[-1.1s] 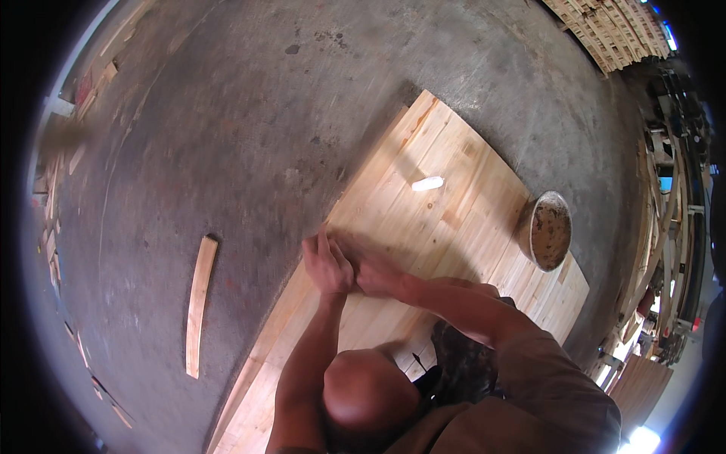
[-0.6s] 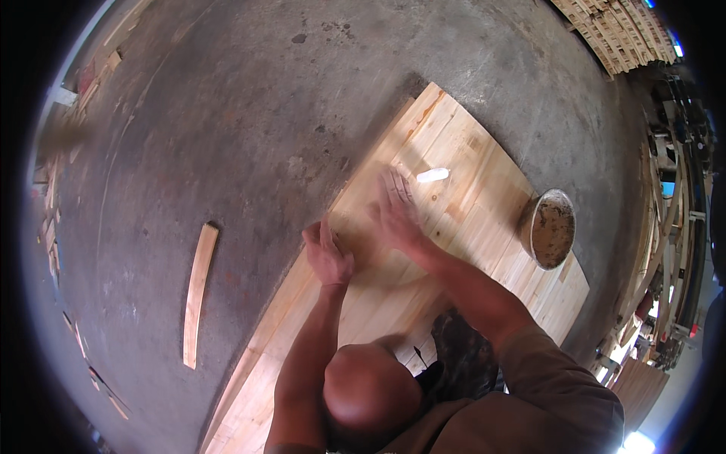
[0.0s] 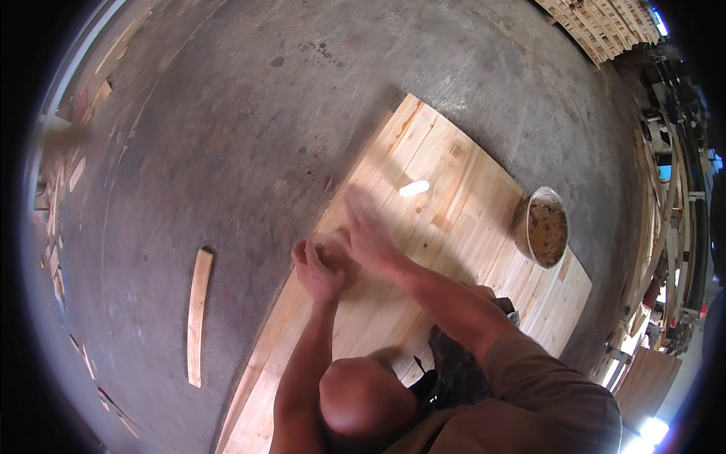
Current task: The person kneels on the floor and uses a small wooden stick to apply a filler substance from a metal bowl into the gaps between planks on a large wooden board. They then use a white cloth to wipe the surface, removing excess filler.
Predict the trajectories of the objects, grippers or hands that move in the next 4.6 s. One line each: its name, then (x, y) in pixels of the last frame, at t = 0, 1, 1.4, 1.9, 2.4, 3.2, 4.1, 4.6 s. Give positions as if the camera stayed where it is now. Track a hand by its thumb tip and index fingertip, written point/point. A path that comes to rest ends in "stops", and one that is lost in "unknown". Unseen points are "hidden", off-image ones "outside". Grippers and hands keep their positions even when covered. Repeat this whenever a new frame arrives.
small white plastic glue bottle: (414, 188) (417, 185) (359, 257) (359, 248) (376, 218) (400, 175) (411, 264) (411, 264)
left hand: (324, 252)/(312, 234) (328, 255)/(314, 235) (329, 255)/(316, 233) (328, 256)/(317, 234) (324, 254)/(315, 234) (321, 252)/(313, 233) (340, 244)/(318, 231) (333, 245)/(318, 232)
right hand: (334, 218)/(348, 184) (407, 195)/(420, 182) (364, 265)/(365, 253) (362, 254)/(369, 247) (376, 225)/(384, 220) (397, 182)/(404, 177) (402, 300)/(429, 256) (398, 318)/(423, 266)

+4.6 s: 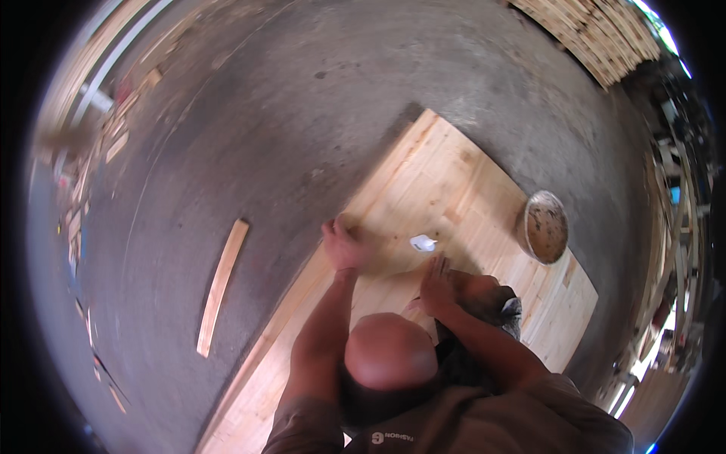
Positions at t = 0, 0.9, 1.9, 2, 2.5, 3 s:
left hand: (357, 228)/(345, 216) (338, 218)/(323, 209) (349, 225)/(336, 215) (347, 223)/(337, 215) (346, 221)/(331, 209) (345, 237)/(334, 217)
right hand: (409, 306)/(434, 258) (446, 340)/(469, 320) (443, 332)/(455, 311) (439, 333)/(450, 312) (437, 325)/(448, 306) (429, 326)/(450, 305)

